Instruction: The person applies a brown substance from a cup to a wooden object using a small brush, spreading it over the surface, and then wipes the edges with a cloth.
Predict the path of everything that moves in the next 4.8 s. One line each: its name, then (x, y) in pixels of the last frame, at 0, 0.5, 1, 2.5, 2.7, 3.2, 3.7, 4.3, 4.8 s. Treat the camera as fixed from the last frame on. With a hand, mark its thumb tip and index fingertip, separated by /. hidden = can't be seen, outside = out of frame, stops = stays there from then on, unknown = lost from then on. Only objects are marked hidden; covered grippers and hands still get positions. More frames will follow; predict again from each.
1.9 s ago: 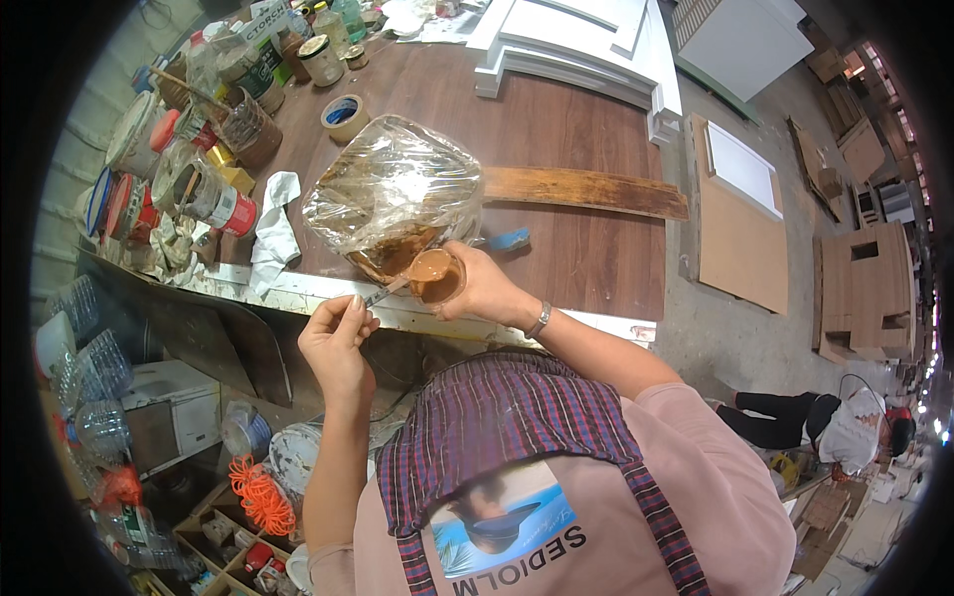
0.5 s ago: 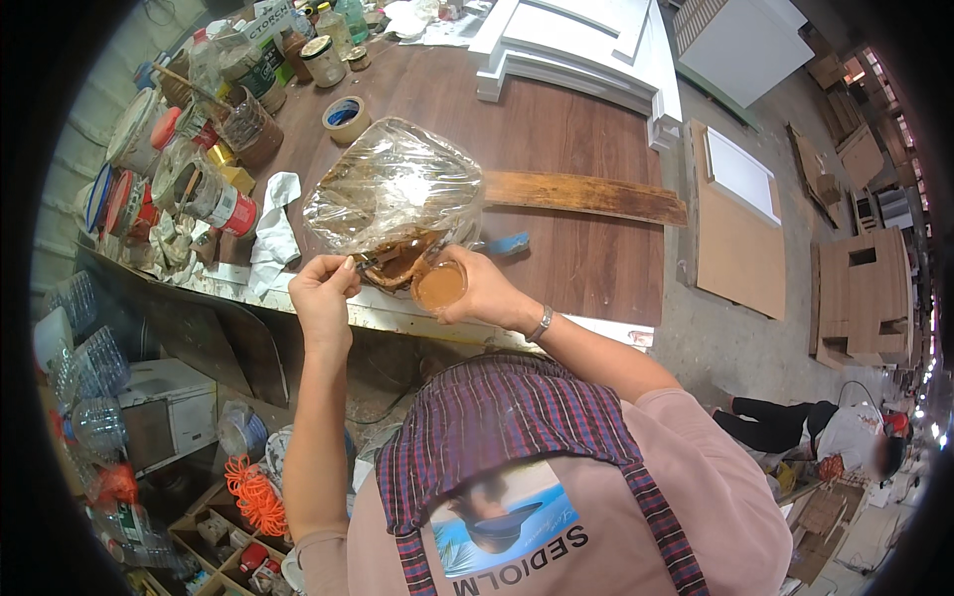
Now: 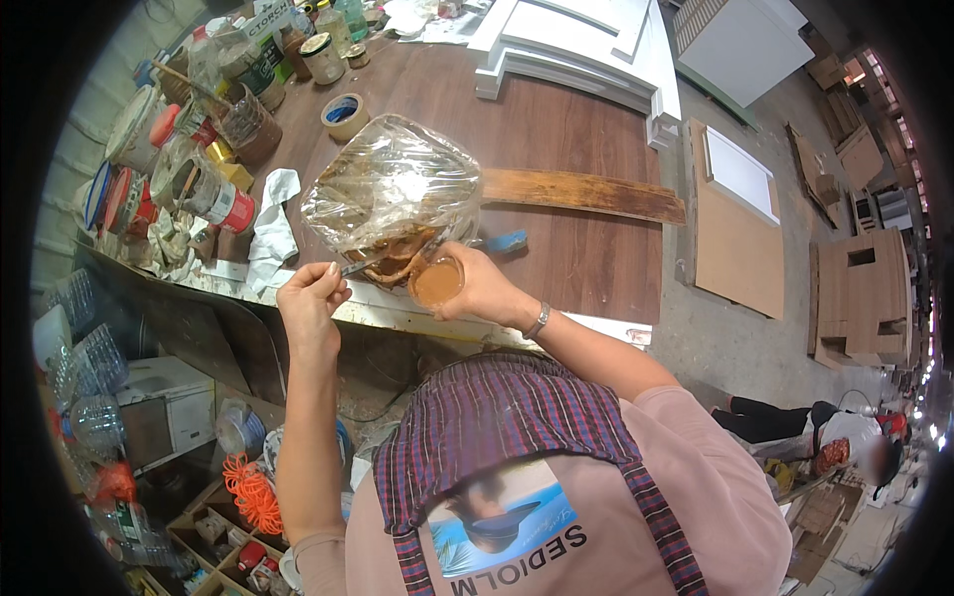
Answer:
small clear plastic cup: (437, 282) (436, 281) (439, 281) (440, 282) (441, 280) (461, 281) (452, 280) stops
metal spoon: (367, 262) (368, 268) (393, 293) (408, 309) (408, 309) (433, 312) (417, 306) (413, 300) (397, 293)
left hand: (336, 264)/(338, 268) (331, 276)/(332, 277) (365, 315)/(363, 310) (399, 337)/(401, 330) (398, 338)/(398, 333) (422, 344)/(424, 334) (402, 342)/(409, 329) (399, 330)/(402, 327) (359, 304)/(362, 303)
right hand: (437, 313)/(433, 269) (438, 314)/(435, 267) (437, 314)/(434, 270) (442, 310)/(435, 267) (442, 311)/(434, 266) (458, 311)/(448, 266) (448, 312)/(441, 266) stops

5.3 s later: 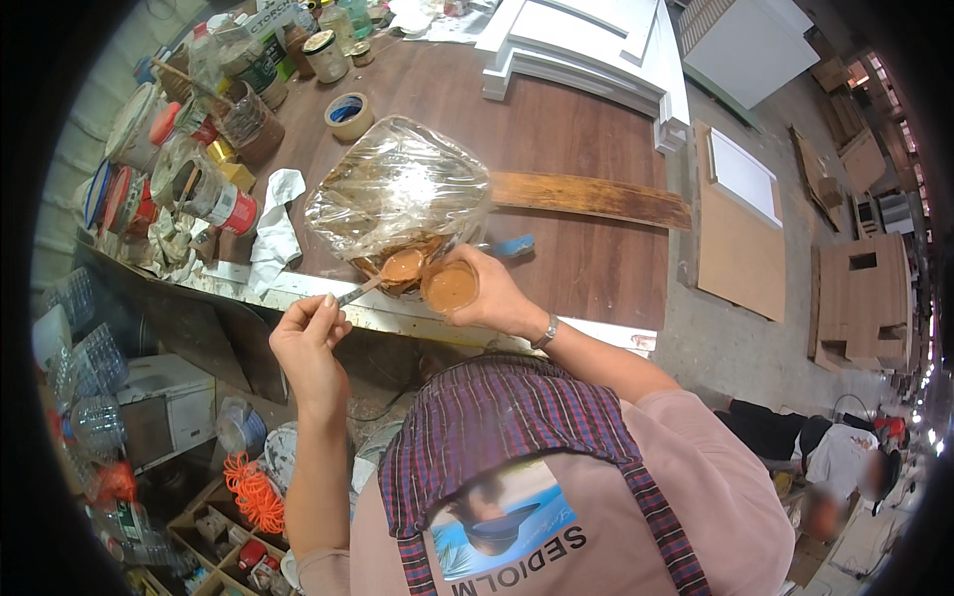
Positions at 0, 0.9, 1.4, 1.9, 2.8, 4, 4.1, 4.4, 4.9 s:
small clear plastic cup: (450, 286) (451, 289) (452, 288) (446, 289) (438, 292) (430, 288) stops
metal spoon: (367, 288) (378, 263) (368, 271) (370, 276) (412, 310) (438, 306) stops
left hand: (329, 297)/(332, 300) (357, 264)/(359, 270) (339, 272)/(341, 275) (333, 283)/(336, 285) (377, 336)/(378, 334) (404, 347)/(413, 347) (403, 346)/(412, 346) (404, 347)/(413, 343) (402, 343)/(406, 338)

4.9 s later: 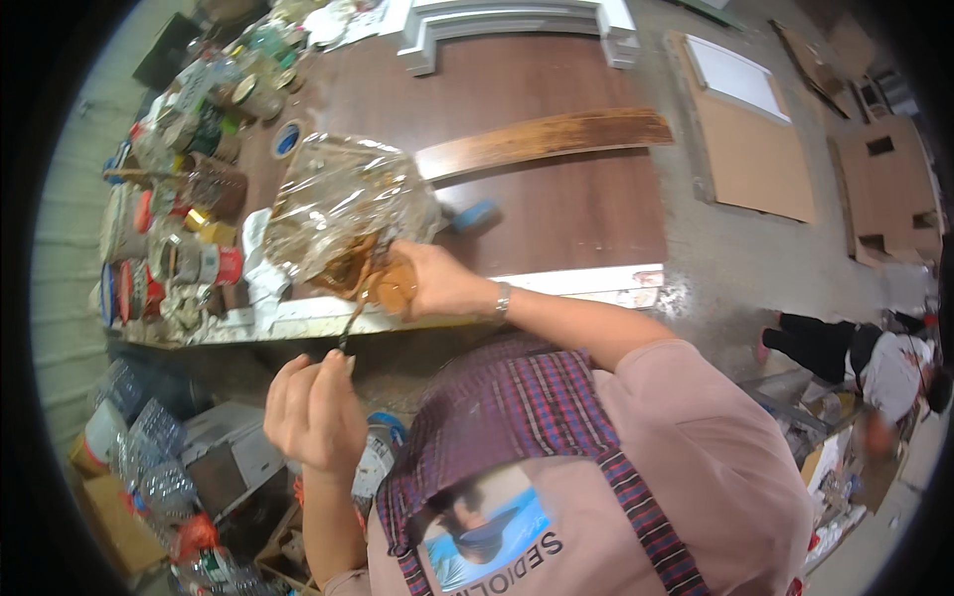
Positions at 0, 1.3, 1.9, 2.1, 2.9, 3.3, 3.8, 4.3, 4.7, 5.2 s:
metal spoon: (356, 311) (360, 313) (337, 308) (325, 301) (332, 281) (335, 276) (332, 288) (329, 295) (334, 310) (331, 331)
left hand: (338, 358)/(335, 354) (328, 336)/(330, 334) (305, 331)/(308, 331) (295, 323)/(296, 325) (314, 290)/(318, 296) (315, 286)/(318, 290) (305, 300)/(308, 303) (301, 311)/(305, 314) (304, 327)/(308, 328) (323, 369)/(311, 368)

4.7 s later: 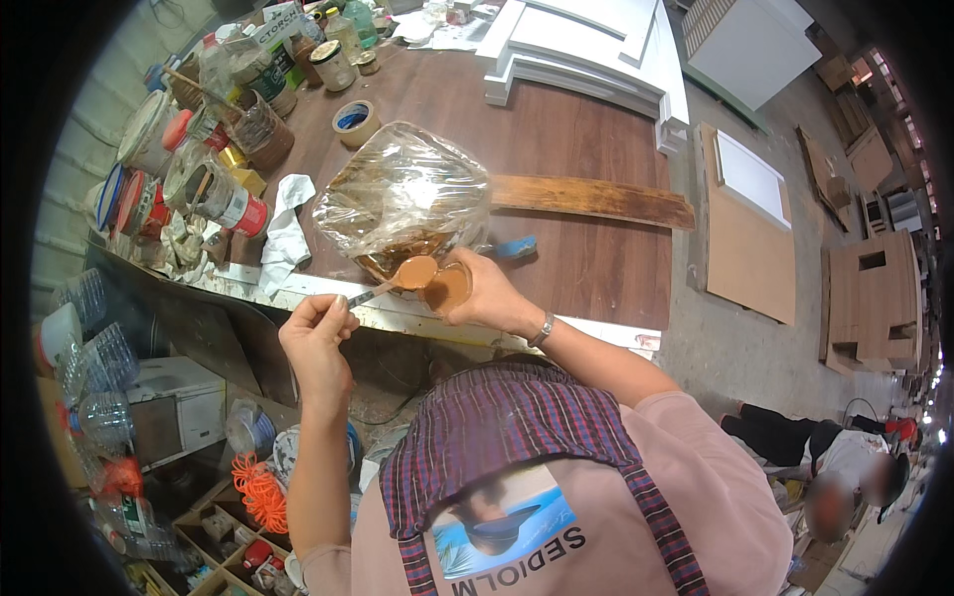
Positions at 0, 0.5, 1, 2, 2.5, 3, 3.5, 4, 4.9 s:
metal spoon: (377, 291) (408, 304) (412, 308) (420, 302) (422, 302) (401, 297) (395, 301) (368, 290) (379, 266)
left hand: (341, 297)/(344, 300) (383, 339)/(379, 334) (387, 355)/(390, 346) (403, 339)/(401, 332) (402, 346)/(402, 336) (372, 318)/(366, 314) (360, 310)/(362, 311) (331, 300)/(334, 302) (361, 277)/(362, 276)

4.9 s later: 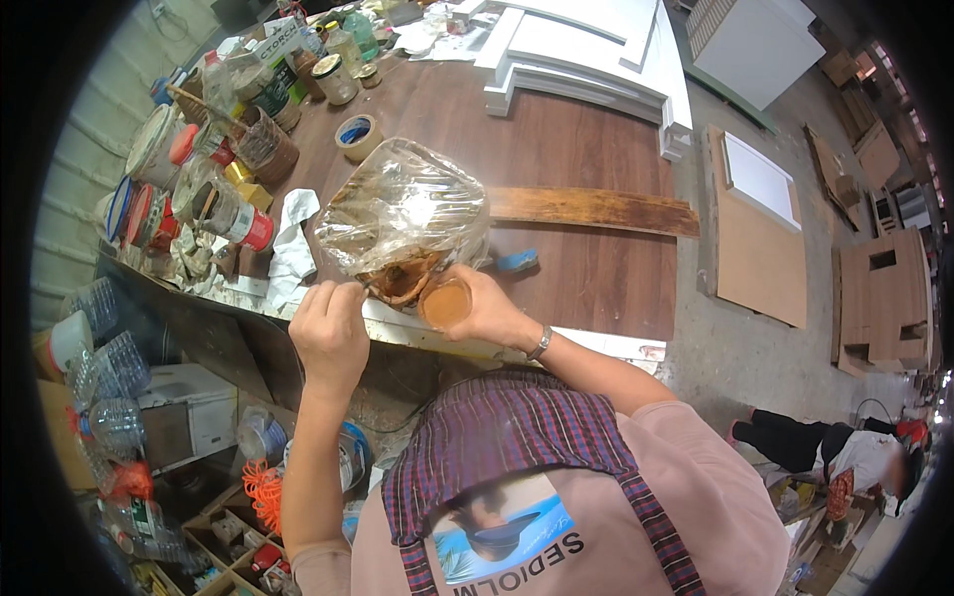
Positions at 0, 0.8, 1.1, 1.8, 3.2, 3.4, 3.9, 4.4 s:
metal spoon: (376, 285) (377, 281) (378, 284) (393, 283) (400, 277) (377, 283) (390, 277) (382, 280)
left hand: (359, 295)/(359, 295) (361, 287)/(358, 291) (362, 293)/(357, 295) (374, 293)/(372, 297) (379, 290)/(377, 294) (365, 291)/(363, 296) stops

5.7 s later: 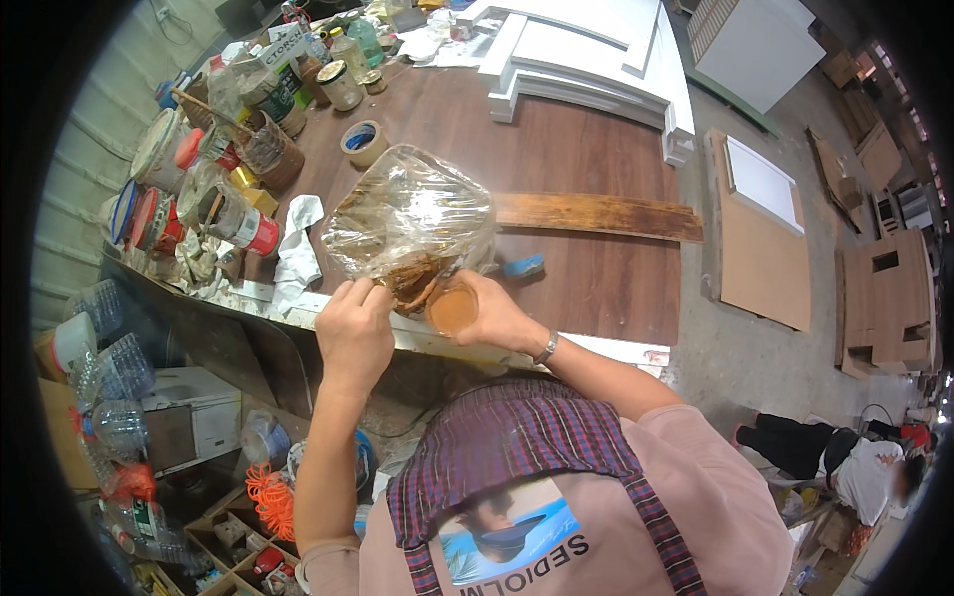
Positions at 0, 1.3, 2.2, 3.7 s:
metal spoon: (401, 285) (382, 287) (381, 287) (416, 321)
left hand: (381, 301)/(380, 307) (366, 297)/(358, 298) (361, 285)/(363, 293) (392, 349)/(388, 342)

